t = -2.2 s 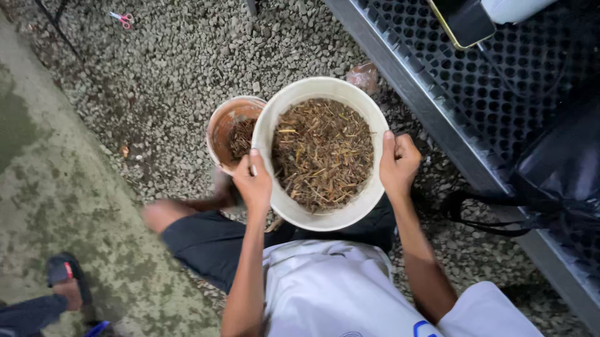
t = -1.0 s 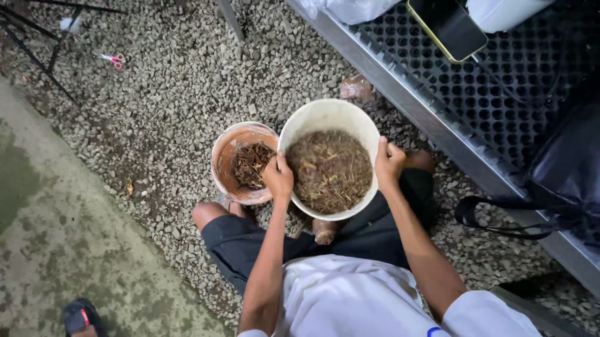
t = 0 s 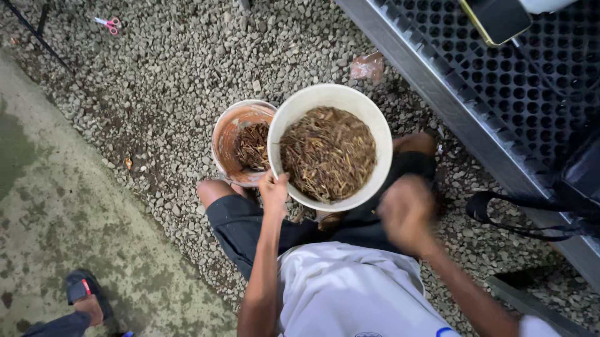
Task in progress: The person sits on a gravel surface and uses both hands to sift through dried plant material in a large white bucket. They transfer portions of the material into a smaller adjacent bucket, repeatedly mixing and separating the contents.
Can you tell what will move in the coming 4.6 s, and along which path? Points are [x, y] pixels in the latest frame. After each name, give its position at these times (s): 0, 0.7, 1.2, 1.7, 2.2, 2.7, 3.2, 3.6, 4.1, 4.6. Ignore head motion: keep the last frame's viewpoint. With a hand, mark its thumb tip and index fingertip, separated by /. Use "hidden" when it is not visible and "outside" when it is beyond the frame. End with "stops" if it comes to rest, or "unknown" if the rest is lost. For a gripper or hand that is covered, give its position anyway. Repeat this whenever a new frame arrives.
large white bucket of dried plant material: [330, 148] [348, 167] [346, 171] [346, 169] [347, 169] [348, 168] stops
left hand: [286, 175]/[286, 176] [294, 197]/[292, 204] [296, 202]/[290, 210] [298, 203]/[296, 207] [298, 202]/[296, 205] [299, 202]/[296, 205] [300, 201]/[301, 200] [299, 201]/[299, 200] stops
right hand: [382, 202]/[387, 203] [339, 166]/[338, 154] [353, 171]/[351, 159] [356, 186]/[346, 176] [373, 174]/[368, 160] [349, 175]/[349, 168] [336, 176]/[339, 169] [371, 172]/[363, 171] [344, 173]/[350, 171] [360, 171]/[359, 173]

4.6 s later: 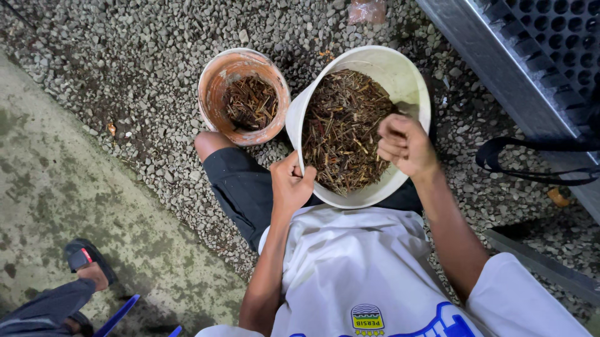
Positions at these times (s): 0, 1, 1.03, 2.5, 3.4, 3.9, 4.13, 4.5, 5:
handful of dark bark and twigs: hidden hidden hidden [394, 133] [396, 130] [397, 128] [407, 120] [397, 124] [373, 127]
right hand: [375, 132]/[373, 134] [357, 129]/[361, 129] [355, 132]/[358, 129] [393, 124]/[388, 126] [344, 122]/[345, 114] [413, 121]/[404, 124] [417, 108]/[417, 117] [408, 103]/[402, 109] [378, 100]/[372, 116]

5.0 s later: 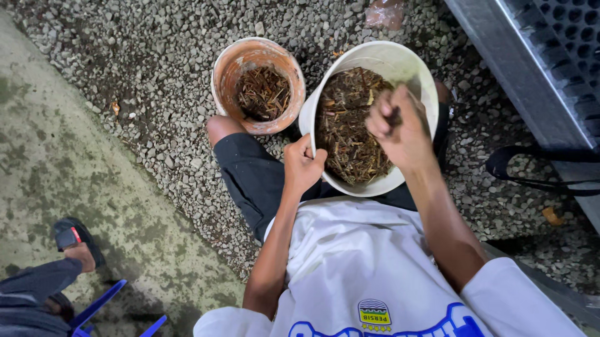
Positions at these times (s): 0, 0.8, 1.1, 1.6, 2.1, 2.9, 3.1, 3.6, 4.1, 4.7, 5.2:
small bunch of dried twigs: hidden hidden hidden hidden hidden hidden hidden hidden hidden [382, 98] [395, 106]
right hand: [403, 90]/[394, 107] [463, 121]/[455, 117] [478, 157]/[465, 157] [376, 119]/[376, 118] [387, 113]/[393, 110] [373, 97]/[373, 93] [387, 100]/[394, 99] [308, 72]/[312, 73] [336, 114]/[333, 104] [373, 102]/[369, 95] [346, 83]/[346, 79]

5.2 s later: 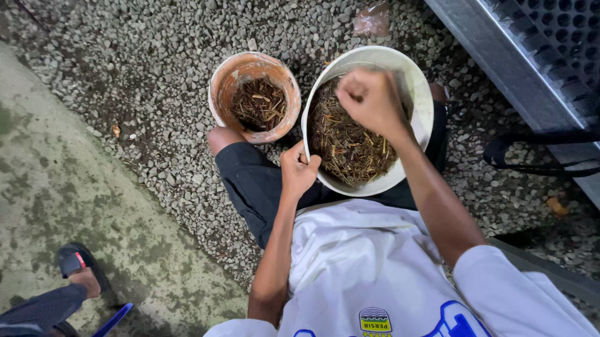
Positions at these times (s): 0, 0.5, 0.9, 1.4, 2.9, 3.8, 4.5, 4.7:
small bunch of dried twigs: [387, 109] [400, 115] [402, 125] [406, 140] [401, 142] [392, 144] [385, 145] hidden
right hand: [337, 90]/[337, 86] [385, 117]/[383, 112] [391, 130]/[392, 112] [391, 146]/[390, 134] [391, 143]/[389, 136] [382, 154]/[389, 146] [373, 147]/[376, 144] [367, 149]/[362, 148]

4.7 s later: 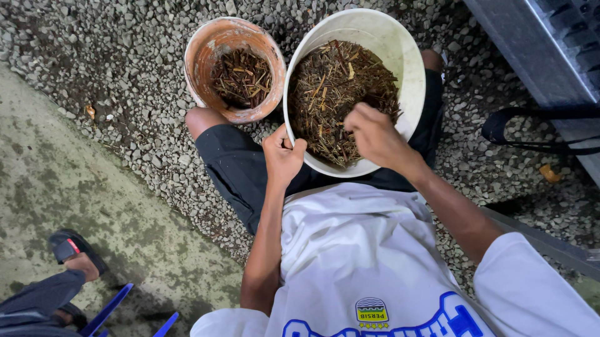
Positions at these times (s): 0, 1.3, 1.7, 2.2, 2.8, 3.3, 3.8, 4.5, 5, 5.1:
small bunch of dried twigs: hidden hidden [399, 102] [400, 98] [402, 93] hidden hidden [372, 105] hidden hidden
right hand: [358, 130]/[353, 129] [348, 119]/[338, 112] [400, 84]/[401, 89] [380, 90]/[375, 86] [391, 59]/[388, 71] [315, 78]/[324, 84] [352, 80]/[354, 81] [365, 85]/[360, 90] [249, 44]/[250, 20] [288, 38]/[280, 26]

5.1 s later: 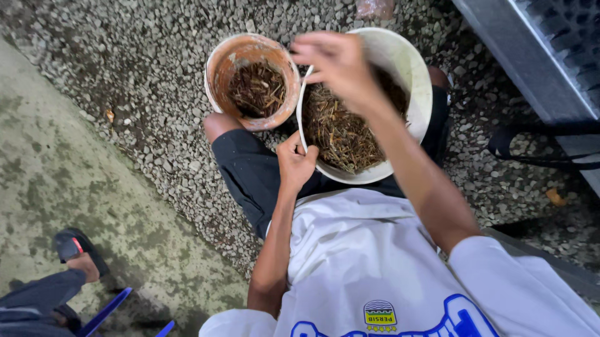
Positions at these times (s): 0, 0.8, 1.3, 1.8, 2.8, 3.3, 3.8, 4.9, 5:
right hand: [306, 48]/[299, 38] [371, 123]/[371, 111] [369, 117]/[370, 114] [363, 144]/[365, 140] [352, 105]/[350, 102] [385, 86]/[381, 87] [387, 100]/[387, 97] [407, 85]/[392, 80] [401, 104]/[388, 93]

